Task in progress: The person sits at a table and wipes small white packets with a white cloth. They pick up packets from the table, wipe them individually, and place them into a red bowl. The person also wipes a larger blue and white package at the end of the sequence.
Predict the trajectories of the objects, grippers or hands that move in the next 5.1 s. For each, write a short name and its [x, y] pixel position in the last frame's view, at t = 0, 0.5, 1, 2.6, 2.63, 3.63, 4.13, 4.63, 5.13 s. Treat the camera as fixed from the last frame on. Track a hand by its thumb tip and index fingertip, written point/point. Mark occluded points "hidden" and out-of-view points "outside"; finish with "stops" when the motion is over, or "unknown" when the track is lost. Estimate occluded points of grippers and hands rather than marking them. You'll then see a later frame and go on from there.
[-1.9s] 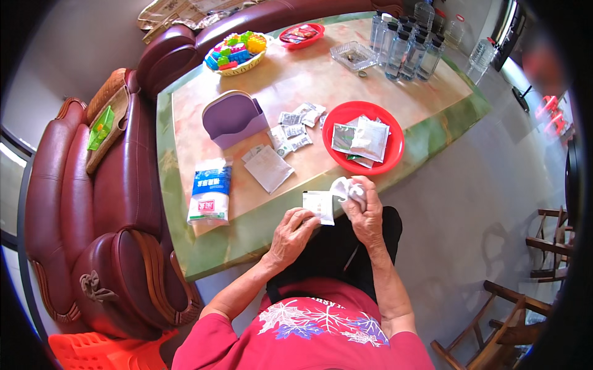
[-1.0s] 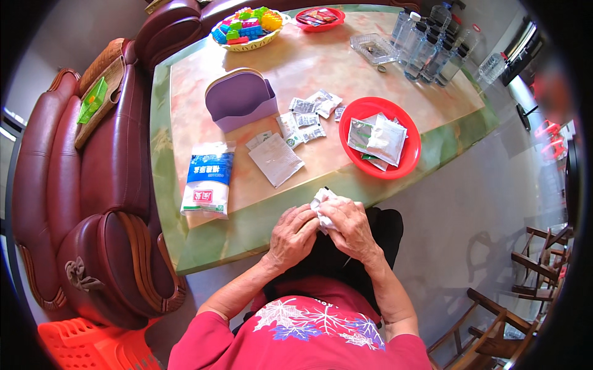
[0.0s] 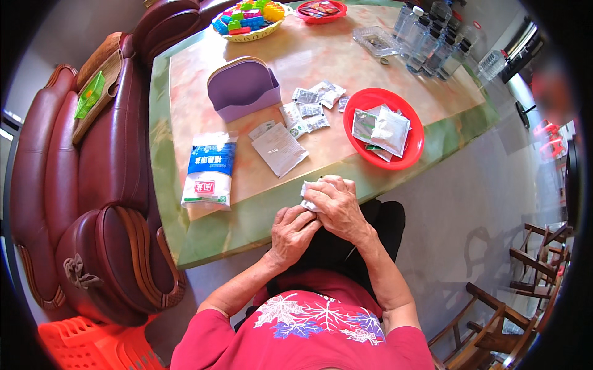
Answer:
white cloth: [309, 194] [308, 201] [332, 171] [321, 210] [320, 211] [298, 187] [320, 223] [317, 193] [313, 187]
small white packet: [325, 197] [325, 193] [318, 202] [310, 200] [311, 200] [308, 194] [316, 196] [309, 202] [309, 203]
left hand: [317, 226]/[320, 222] [312, 226]/[314, 223] [312, 226]/[319, 220] [298, 191]/[308, 183] [298, 192]/[308, 183] [283, 183]/[300, 185] [298, 190]/[309, 184] stops
right hand: [314, 207]/[307, 192] [311, 219]/[301, 204] [330, 186]/[330, 166] [320, 219]/[320, 197] [322, 218]/[322, 196] [304, 208]/[296, 193] [326, 231]/[320, 221] [323, 219]/[313, 192] [315, 196]/[316, 172]

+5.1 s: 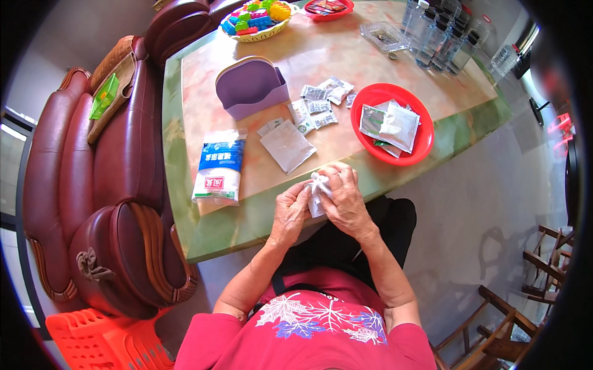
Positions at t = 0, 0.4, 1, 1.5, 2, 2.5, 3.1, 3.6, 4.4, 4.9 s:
white cloth: [321, 184] [325, 190] [306, 192] [359, 173] [315, 200] [319, 199] [338, 183] [326, 191] [347, 175] [345, 175]
small white packet: [318, 201] [318, 201] [322, 197] [326, 194] [322, 194] [324, 194] [323, 195] [316, 197] [356, 113] [387, 117]
left hand: [309, 187]/[318, 179] [309, 187]/[320, 181] [305, 187]/[317, 183] [306, 184]/[319, 180] [305, 185]/[317, 182] [306, 186]/[317, 181] [306, 185]/[317, 180] [308, 187]/[314, 180] [343, 119]/[343, 109] [371, 118]/[381, 111]
right hand: [323, 193]/[323, 170] [325, 206]/[320, 180] [311, 201]/[305, 180] [356, 185]/[356, 165] [321, 213]/[312, 193] [326, 210]/[321, 188] [343, 188]/[338, 167] [329, 205]/[325, 184] [349, 181]/[354, 167] [346, 182]/[352, 173]

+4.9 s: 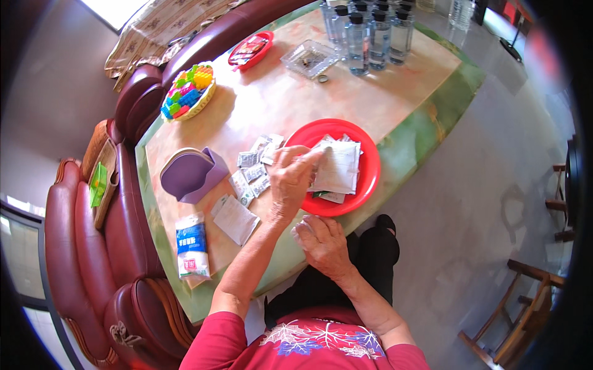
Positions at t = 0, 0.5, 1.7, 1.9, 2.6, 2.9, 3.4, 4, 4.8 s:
white cloth: [297, 231] [307, 232] [309, 227] [268, 263] [256, 271] [258, 229] [263, 245] [302, 232] [306, 254]
larger white packet with orange lettering: [236, 221] [236, 221] [268, 254] [268, 250] [269, 250] [271, 260] [279, 250] [283, 256] [284, 254]
left hand: [310, 165]/[317, 154] [280, 232]/[267, 214] [284, 281]/[280, 272] [284, 280]/[279, 275] [283, 287]/[282, 280] [281, 286]/[284, 277] [285, 287]/[285, 283] [284, 283]/[287, 278] [284, 281]/[280, 276]
right hand: [302, 237]/[304, 228] [308, 236]/[305, 224] [309, 236]/[301, 222] [278, 267]/[264, 256] [263, 272]/[252, 264] [260, 236]/[256, 224] [262, 273]/[254, 260] [301, 250]/[290, 237] [307, 269]/[295, 263]

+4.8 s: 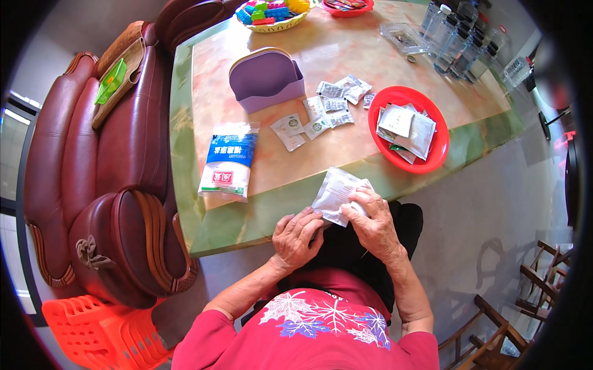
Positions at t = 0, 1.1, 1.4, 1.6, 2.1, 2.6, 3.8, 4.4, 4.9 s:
white cloth: [357, 203] [370, 190] [387, 181] [360, 151] [346, 193] [314, 182] [360, 178] [354, 224] [355, 235]
left hand: [319, 227]/[321, 220] [329, 220]/[333, 213] [314, 189]/[310, 186] [306, 183]/[306, 185] [309, 185]/[309, 188] [307, 186]/[314, 180] [345, 218]/[332, 195] [324, 203]/[340, 200] [356, 229]/[361, 220]
right hand: [350, 219]/[344, 210] [369, 183]/[371, 168] [408, 157]/[403, 150] [366, 142]/[371, 132] [339, 220]/[332, 199] [308, 195]/[308, 177] [375, 164]/[368, 153] [366, 231]/[367, 201] [345, 245]/[360, 225]

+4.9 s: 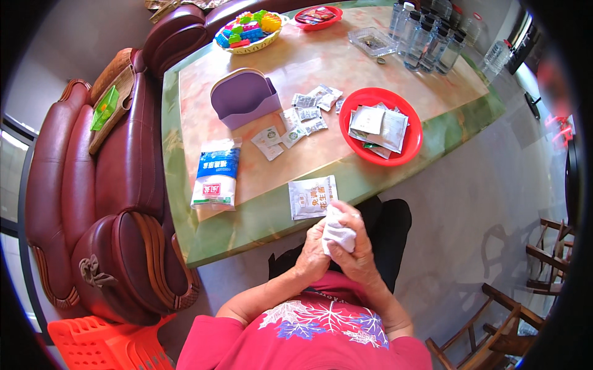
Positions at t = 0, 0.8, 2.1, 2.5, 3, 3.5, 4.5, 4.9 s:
white cloth: [337, 231] [296, 189] [332, 186] [326, 179] [340, 166] [325, 197] [315, 176] [322, 176]
larger white packet with orange lettering: [313, 197] [313, 197] [312, 207] [313, 192] [318, 184] [317, 182] [308, 202] [311, 196]
left hand: [338, 226]/[343, 218] [313, 238]/[312, 222] [319, 196]/[307, 182] [314, 173]/[313, 174] [311, 178]/[315, 166] [312, 181]/[317, 166] [300, 171]/[317, 169] [294, 169]/[309, 160]
right hand: [328, 241]/[339, 220] [294, 197]/[290, 184] [326, 194]/[327, 176] [326, 192]/[325, 171] [337, 179]/[340, 157] [330, 208]/[324, 186] [312, 186]/[310, 163] [318, 185]/[316, 165]

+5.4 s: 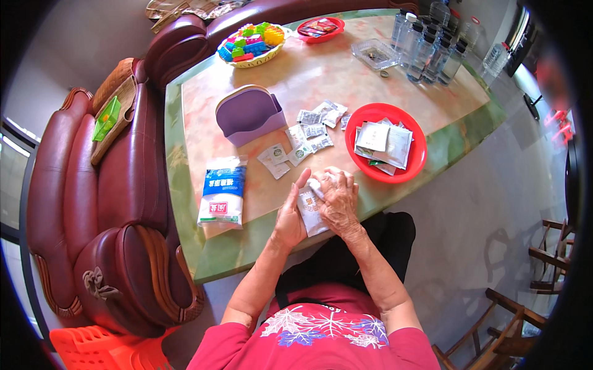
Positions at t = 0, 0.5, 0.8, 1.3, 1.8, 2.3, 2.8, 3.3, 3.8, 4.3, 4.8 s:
white cloth: [319, 186] [313, 198] [358, 199] [326, 216] [333, 189] [323, 187] [335, 212] [337, 187] [337, 228] [322, 192] [311, 185]
larger white packet with orange lettering: [313, 212] [311, 205] [317, 207] [314, 191] [317, 208] [318, 213] [319, 207] [318, 207] [322, 207] [309, 208] [307, 210]
left hand: [293, 184]/[309, 170] [290, 185]/[310, 173] [286, 189]/[308, 182] [289, 183]/[316, 170] [296, 187]/[329, 181] [301, 187]/[332, 183] [302, 189]/[327, 177] [310, 196]/[328, 185] [305, 191]/[327, 177] [289, 189]/[326, 179] [288, 187]/[323, 174]
right hand: [315, 195]/[316, 175] [312, 210]/[309, 192] [354, 194]/[355, 181] [327, 222]/[327, 206] [329, 199]/[332, 177] [322, 196]/[323, 177] [336, 220]/[341, 201] [335, 199]/[337, 178] [340, 241]/[333, 222] [316, 211]/[312, 190] [310, 202]/[306, 186]

